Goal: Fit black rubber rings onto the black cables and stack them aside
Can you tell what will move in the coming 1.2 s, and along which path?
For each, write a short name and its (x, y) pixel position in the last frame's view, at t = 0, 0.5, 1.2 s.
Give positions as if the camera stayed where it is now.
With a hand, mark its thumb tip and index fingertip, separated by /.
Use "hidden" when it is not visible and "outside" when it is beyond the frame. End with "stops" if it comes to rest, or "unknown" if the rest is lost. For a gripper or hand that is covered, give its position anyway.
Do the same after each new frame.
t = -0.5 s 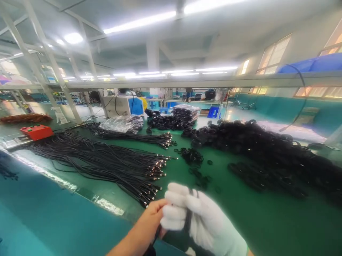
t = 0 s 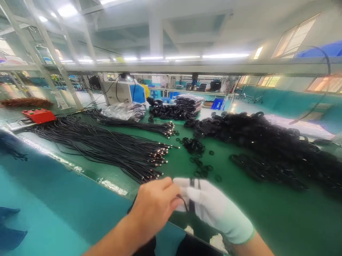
left hand: (178, 197)/(180, 201) (175, 195)/(177, 206) (183, 194)/(177, 194)

